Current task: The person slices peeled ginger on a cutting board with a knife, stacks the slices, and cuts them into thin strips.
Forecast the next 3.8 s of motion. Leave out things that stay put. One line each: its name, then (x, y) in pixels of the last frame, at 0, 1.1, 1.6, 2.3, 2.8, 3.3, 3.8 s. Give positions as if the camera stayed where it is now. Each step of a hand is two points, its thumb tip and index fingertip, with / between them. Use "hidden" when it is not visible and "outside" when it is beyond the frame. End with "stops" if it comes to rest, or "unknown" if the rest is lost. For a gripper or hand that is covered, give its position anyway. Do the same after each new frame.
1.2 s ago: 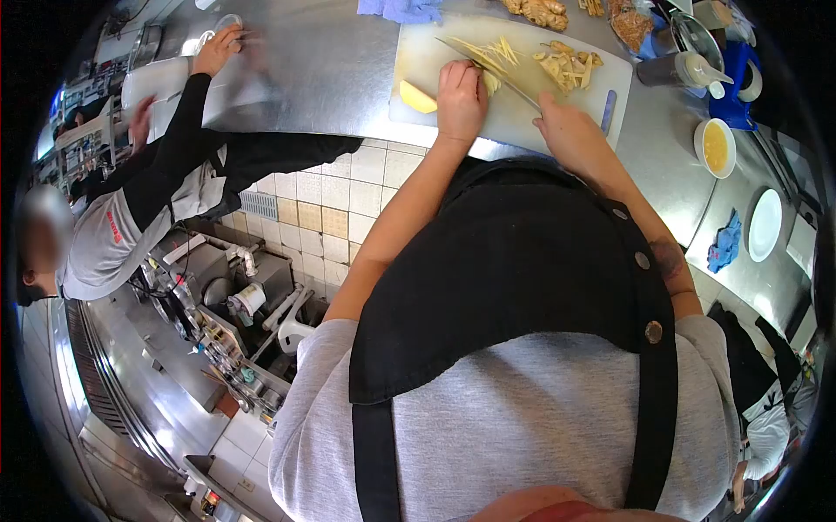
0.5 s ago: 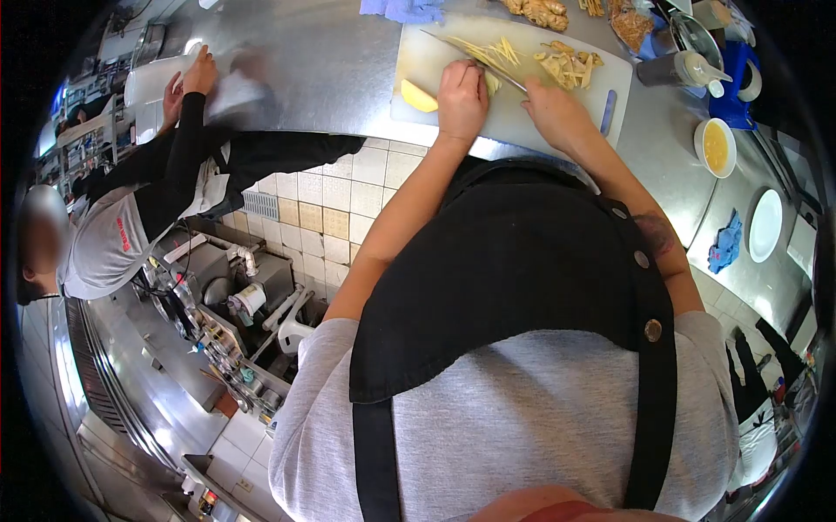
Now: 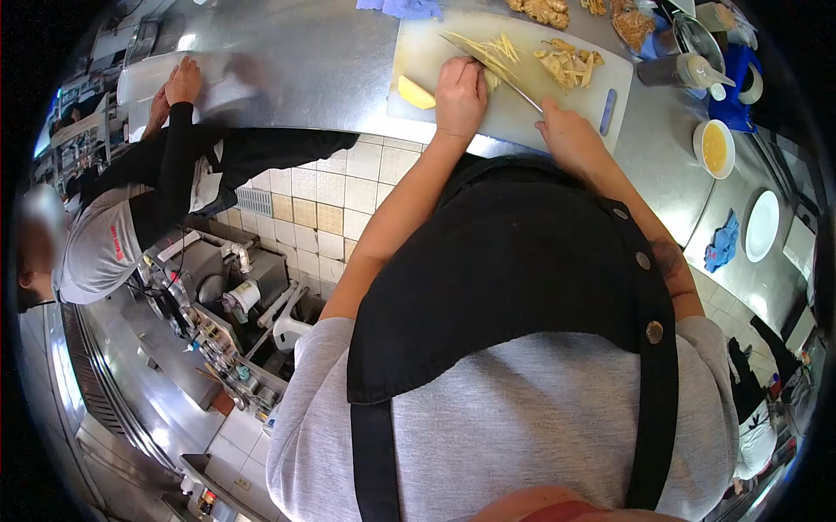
chef's knife: (504, 77) (511, 83) (487, 65) (495, 74) (500, 74) (508, 84) (490, 69)
right hand: (536, 123)/(549, 115) (546, 132)/(557, 125) (519, 106)/(531, 99) (528, 116)/(540, 109) (532, 113)/(545, 107) (542, 128)/(555, 123) (523, 114)/(537, 106)

